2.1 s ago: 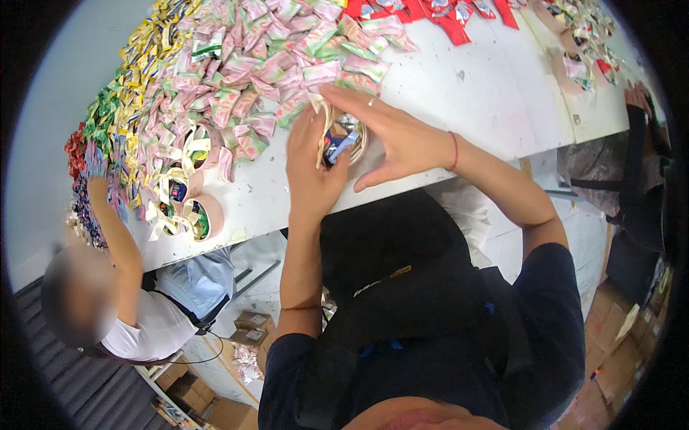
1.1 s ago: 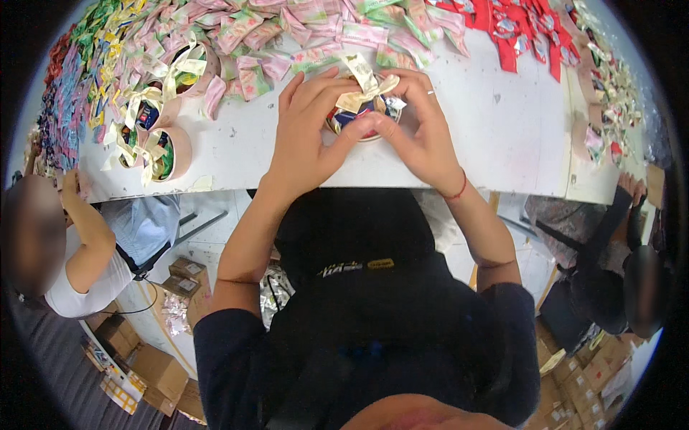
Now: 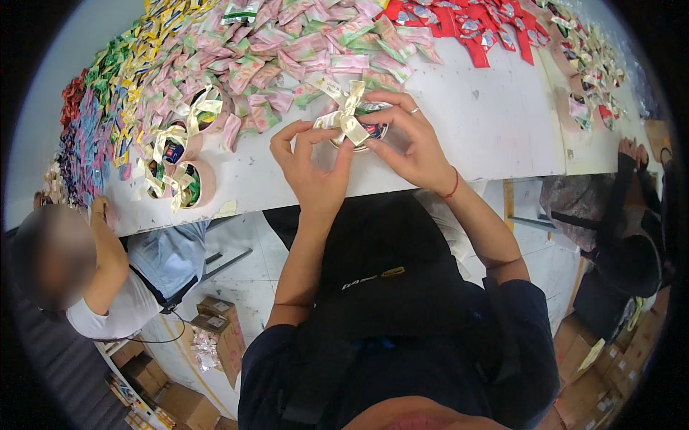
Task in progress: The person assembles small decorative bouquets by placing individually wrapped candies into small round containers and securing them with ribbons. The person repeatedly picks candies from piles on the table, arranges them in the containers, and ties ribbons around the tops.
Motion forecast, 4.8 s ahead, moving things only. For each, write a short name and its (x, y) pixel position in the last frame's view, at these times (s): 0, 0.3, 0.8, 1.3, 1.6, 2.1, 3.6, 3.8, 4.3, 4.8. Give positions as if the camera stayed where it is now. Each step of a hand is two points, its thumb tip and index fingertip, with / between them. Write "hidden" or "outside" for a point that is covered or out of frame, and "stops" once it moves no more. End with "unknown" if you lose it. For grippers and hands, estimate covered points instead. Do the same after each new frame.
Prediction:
round pink candy box with cream ribbon: (354, 121) (357, 119) (357, 119) (352, 115) (350, 116) (374, 122) (648, 172) (648, 172) hidden hidden
left hand: (348, 144)/(329, 132) (357, 146)/(347, 148) (345, 134)/(333, 131) (340, 134)/(338, 134) (350, 143)/(344, 139) (309, 117)/(318, 98) (205, 151)/(179, 147) (202, 164)/(181, 158) (203, 173)/(187, 165) (205, 179)/(193, 170)
right hand: (372, 146)/(364, 121) (362, 137)/(367, 117) (366, 138)/(373, 130) (362, 138)/(373, 136) (360, 137)/(365, 127) (357, 142)/(384, 77) (595, 390)/(596, 403) (611, 177)/(610, 158) (571, 111)/(574, 105) (576, 114)/(581, 113)

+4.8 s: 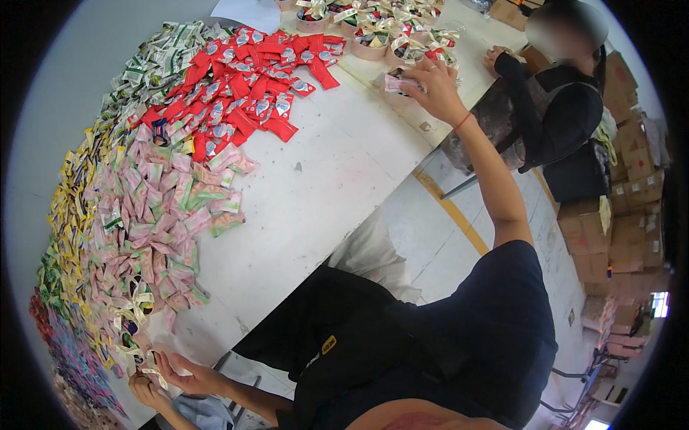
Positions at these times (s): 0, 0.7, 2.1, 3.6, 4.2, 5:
round pink candy box with cream ribbon: (139, 345) (139, 345) (139, 345) (205, 314) (227, 264) (228, 264)
left hand: (170, 355)/(159, 353) (178, 354)/(166, 351) (211, 253)/(166, 238) (222, 338)/(214, 334) (217, 260)/(208, 257) (219, 254)/(206, 253)
right hand: (406, 86)/(411, 80) (405, 87)/(401, 84) (233, 238)/(194, 177) (237, 279)/(213, 280) (253, 247)/(242, 243) (232, 187)/(225, 178)

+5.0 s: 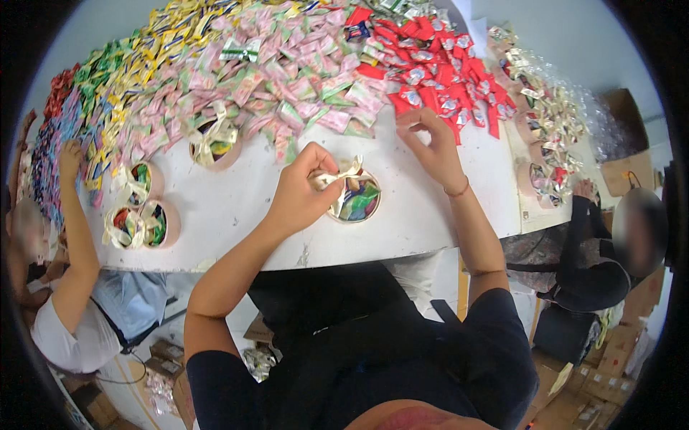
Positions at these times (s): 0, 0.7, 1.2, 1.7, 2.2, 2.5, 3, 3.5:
pink and green wrapped candy: hidden (355, 120) (426, 110) (427, 134) (469, 129) hidden hidden hidden
yellow wrapped candy: hidden hidden hidden outside (412, 51) (424, 52) (294, 162) (310, 155)
silver and green candy packet: hidden hidden hidden hidden (420, 63) (454, 72) (416, 169) (377, 173)
red wrapped candy: hidden hidden hidden hidden hidden hidden (440, 180) (393, 186)
left hand: (340, 179)/(330, 168) (254, 10)/(253, 6) (234, 6)/(230, 2) outside (417, 60)/(412, 52) (452, 74)/(438, 72) (335, 166)/(321, 141) (333, 166)/(310, 155)
right hand: (396, 140)/(397, 128) (365, 121)/(371, 112) (434, 98)/(425, 96) (411, 114)/(405, 96) (461, 103)/(475, 87) (465, 88)/(472, 71) (411, 172)/(418, 145) (373, 183)/(382, 164)

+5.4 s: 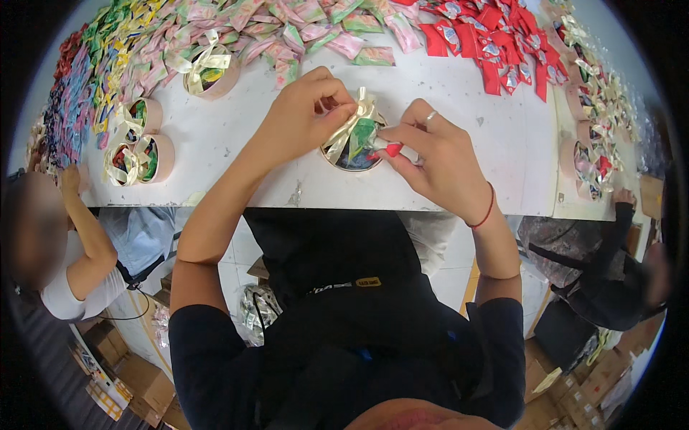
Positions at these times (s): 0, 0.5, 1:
pink and green wrapped candy: (379, 141) (382, 137) (369, 163)
left hand: (345, 108)/(339, 106) (355, 143)/(345, 111) (355, 154)/(352, 129)
right hand: (389, 158)/(389, 140) (398, 172)/(394, 129) (374, 166)/(368, 156)

